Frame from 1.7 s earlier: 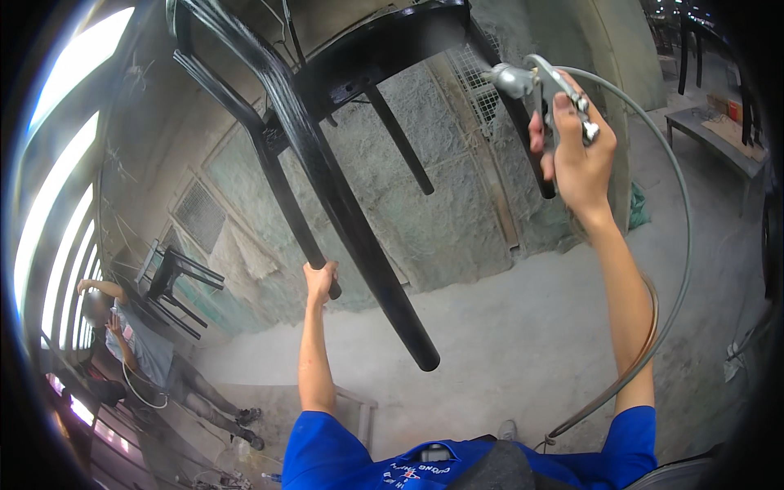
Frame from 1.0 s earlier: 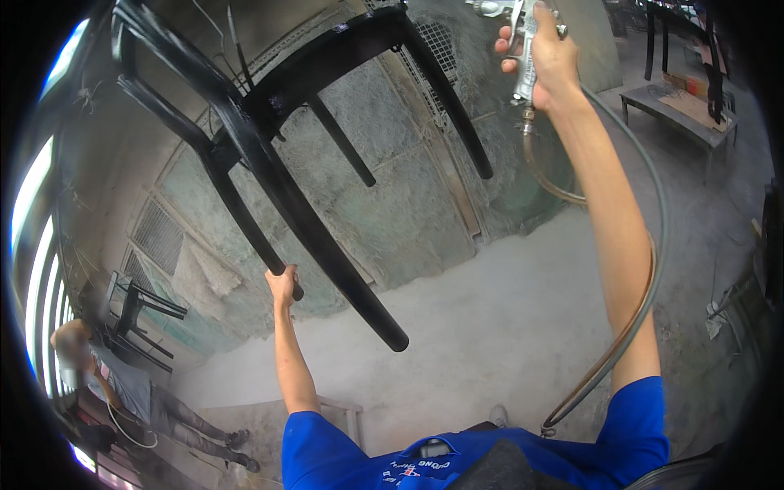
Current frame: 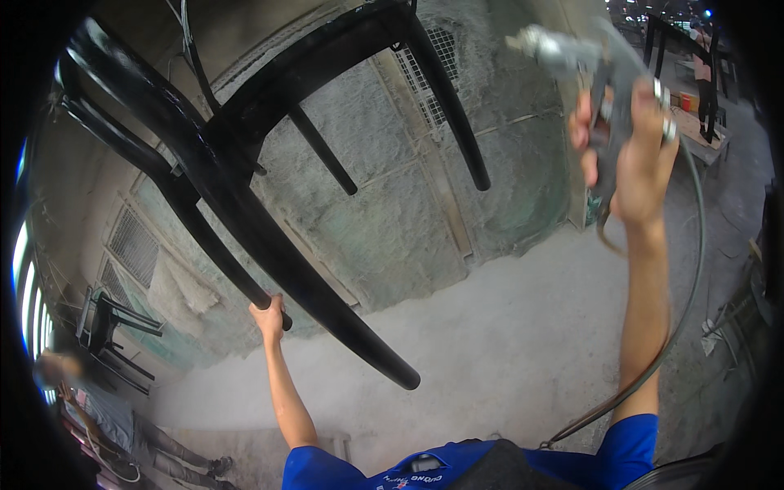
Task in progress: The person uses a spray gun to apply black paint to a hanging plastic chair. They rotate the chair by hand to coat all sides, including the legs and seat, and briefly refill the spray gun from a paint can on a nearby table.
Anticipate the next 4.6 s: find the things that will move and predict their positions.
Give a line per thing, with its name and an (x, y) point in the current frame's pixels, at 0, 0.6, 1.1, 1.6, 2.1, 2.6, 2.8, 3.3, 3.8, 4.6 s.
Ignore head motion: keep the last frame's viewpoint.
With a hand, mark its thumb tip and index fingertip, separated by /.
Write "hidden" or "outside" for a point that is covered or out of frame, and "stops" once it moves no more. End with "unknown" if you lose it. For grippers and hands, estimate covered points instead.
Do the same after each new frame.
silver spray gun with hoses: (603, 86) (445, 213) (348, 169) (386, 235) (317, 234) (320, 316) (327, 316) (365, 311) (363, 371) hidden
black chair: (276, 104) (220, 121) (184, 144) (139, 196) (136, 221) (175, 240) (175, 240) (175, 240) (208, 230) (118, 280)
left hand: (277, 294)/(272, 298) (271, 286)/(265, 288) (268, 301)/(258, 302) (271, 290)/(265, 293) (273, 290)/(266, 294) (327, 445)/(319, 445) (283, 457)/(280, 457) (208, 397)/(217, 393) (233, 338)/(261, 326) (208, 366)/(238, 361)
right hand: (635, 90)/(595, 102) (456, 203)/(443, 208) (359, 154)/(350, 164) (388, 221)/(384, 231) (328, 211)/(311, 247) (315, 300)/(315, 313) (326, 299)/(325, 313) (384, 298)/(359, 312) (365, 383)/(355, 357) (116, 267)/(110, 238)

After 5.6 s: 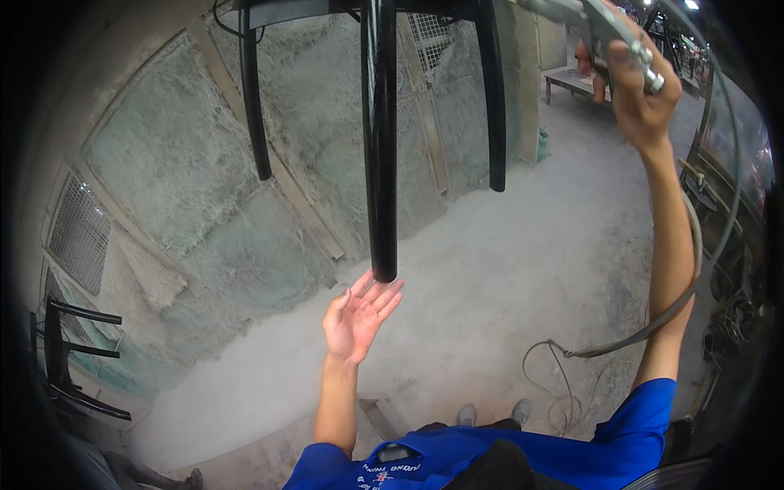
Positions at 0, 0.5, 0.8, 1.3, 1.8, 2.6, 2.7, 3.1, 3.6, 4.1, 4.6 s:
silver spray gun with hoses: (594, 24) (580, 276) (532, 41) (480, 84) (439, 120) outside (469, 6) outside outside (124, 169) (192, 219)
black chair: (368, 15) (331, 50) (334, 40) (121, 165) (145, 179) hidden hidden hidden (154, 99) (112, 160) (134, 281)
left hand: (346, 289)/(379, 266) (324, 255)/(352, 244) (242, 243)/(264, 210) (194, 304)/(201, 277) (245, 332)/(193, 312) (307, 382)/(184, 338) (307, 390)/(183, 343) (286, 374)/(185, 338) (282, 353)/(193, 338) (264, 376)/(187, 355) (192, 421)/(221, 364)
right hand: (610, 48)/(589, 21) (586, 303)/(563, 253) (567, 73)/(559, 55) outside (441, 134)/(440, 120) outside outside/(469, 1) outside unknown

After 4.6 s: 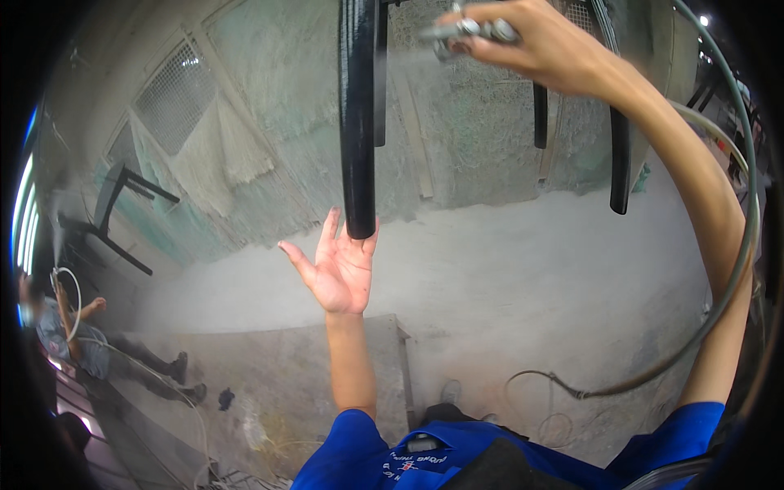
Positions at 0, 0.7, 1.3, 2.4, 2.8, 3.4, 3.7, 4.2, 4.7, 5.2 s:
silver spray gun with hoses: (463, 33) (373, 112) (485, 103) hidden (610, 175) outside outside outside hidden (328, 160)
black chair: (459, 12) (364, 92) (399, 82) outside outside outside (221, 18) (211, 15) (198, 6) (218, 35)
left hand: (276, 247)/(337, 207) (224, 224)/(288, 204) (238, 217)/(314, 206) (488, 253)/(510, 242) (314, 237)/(363, 225) (329, 212)/(369, 209) (337, 220)/(386, 214) (344, 225)/(379, 218) (338, 232)/(373, 218) (299, 270)/(331, 253)
right hand: (470, 48)/(451, 32) (370, 112)/(379, 116) (482, 108)/(485, 102) outside (621, 190)/(595, 153) outside outside unknown

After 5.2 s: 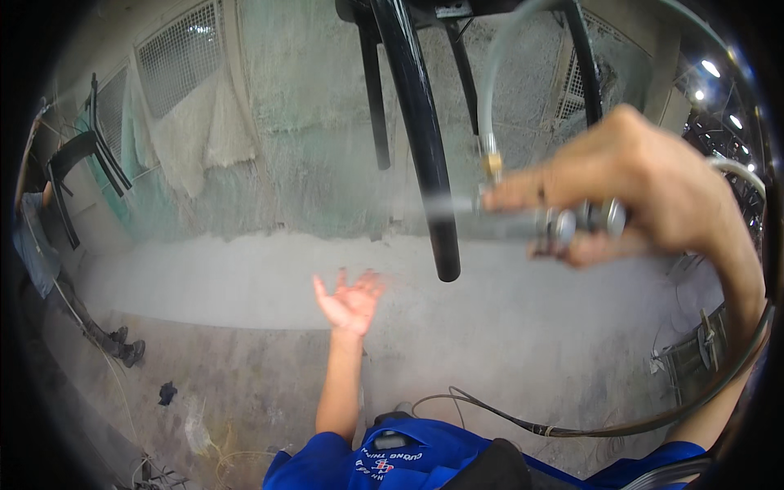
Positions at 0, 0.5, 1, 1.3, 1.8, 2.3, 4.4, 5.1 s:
silver spray gun with hoses: (545, 220) (455, 95) (408, 144) (449, 82) (455, 101) (470, 106) (331, 95) (348, 231)
black chair: (447, 12) (410, 71) (367, 135) (374, 124) (368, 100) outside (360, 19) (372, 12)
left hand: (311, 279)/(348, 266) (309, 281)/(381, 264) (289, 275)/(361, 261) (285, 272)/(355, 261) (286, 275)/(366, 269) (345, 253)/(422, 249) (458, 222)/(500, 208) (471, 214)/(513, 205)
right hand: (551, 214)/(510, 174) (463, 104)/(445, 84) (403, 145)/(407, 141) (453, 84)/(447, 75) (458, 102)/(455, 96) (478, 109)/(463, 102) (344, 102)/(304, 85) (353, 247)/(337, 230)

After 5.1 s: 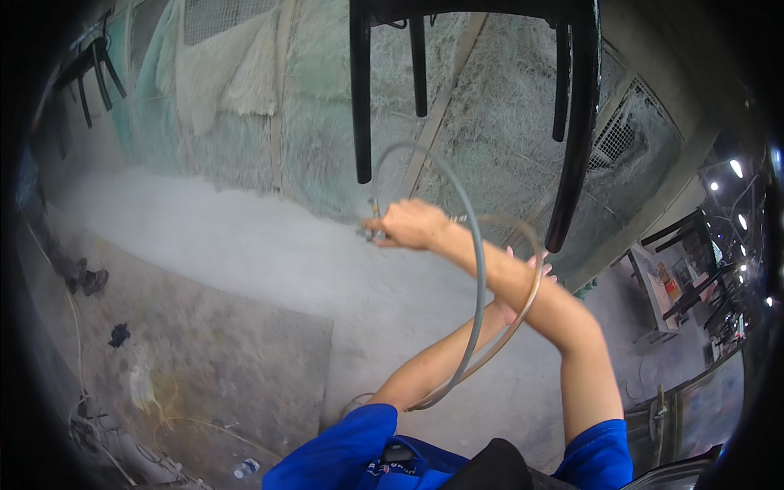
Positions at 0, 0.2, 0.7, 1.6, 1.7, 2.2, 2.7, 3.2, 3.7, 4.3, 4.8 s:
silver spray gun with hoses: (377, 228) (370, 285) (560, 401) (622, 437) (626, 431) (644, 410) (662, 356) (706, 328) (693, 315) (705, 306) (665, 343)
black chair: (478, 12) (465, 4) (571, 44) stops
black chair: (701, 251) (701, 251) (701, 251) (701, 251) (701, 251) (697, 269) (704, 228) (708, 232) (709, 232) (710, 232) (709, 224)
left hand: (506, 248)/(545, 251) (492, 248)/(528, 248) (405, 311)/(406, 311) (650, 335)/(659, 349) (655, 335)/(661, 349) (674, 316)/(672, 305) (689, 330)/(689, 324) (704, 358)/(705, 349) stops
right hand: (380, 246)/(365, 223) (387, 303)/(357, 283) (548, 403)/(547, 412) (629, 436)/(608, 445) (632, 430)/(613, 440) (640, 411)/(643, 412) (666, 362)/(654, 362) (706, 346)/(700, 324) (692, 324)/(689, 315) (706, 312)/(701, 304) (668, 343)/(661, 341)

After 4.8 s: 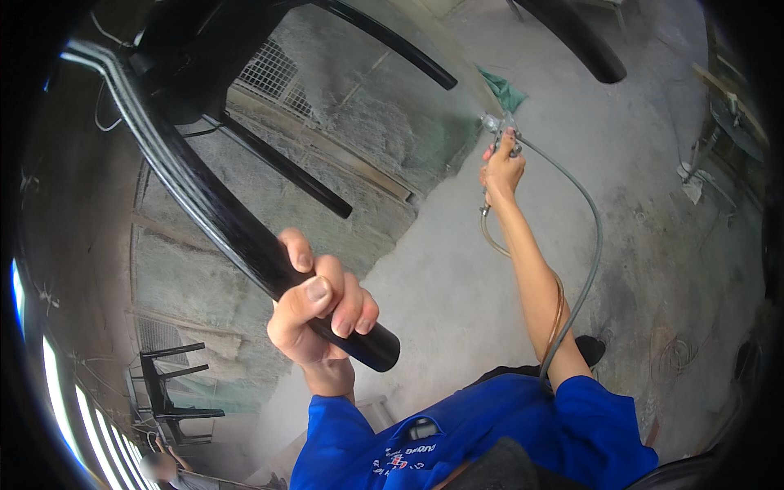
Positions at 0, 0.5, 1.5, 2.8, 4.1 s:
silver spray gun with hoses: (502, 137) (302, 158) (263, 19) hidden outside
black chair: (214, 55) (169, 118) (192, 65) (182, 84) (217, 92)
left hand: (312, 284)/(296, 258) (303, 357)/(285, 317) (307, 219)/(293, 211) (374, 250)/(353, 246) (282, 247)/(280, 252)
right hand: (508, 128)/(489, 152) (326, 133)/(306, 177) (264, 20)/(300, 55) unknown

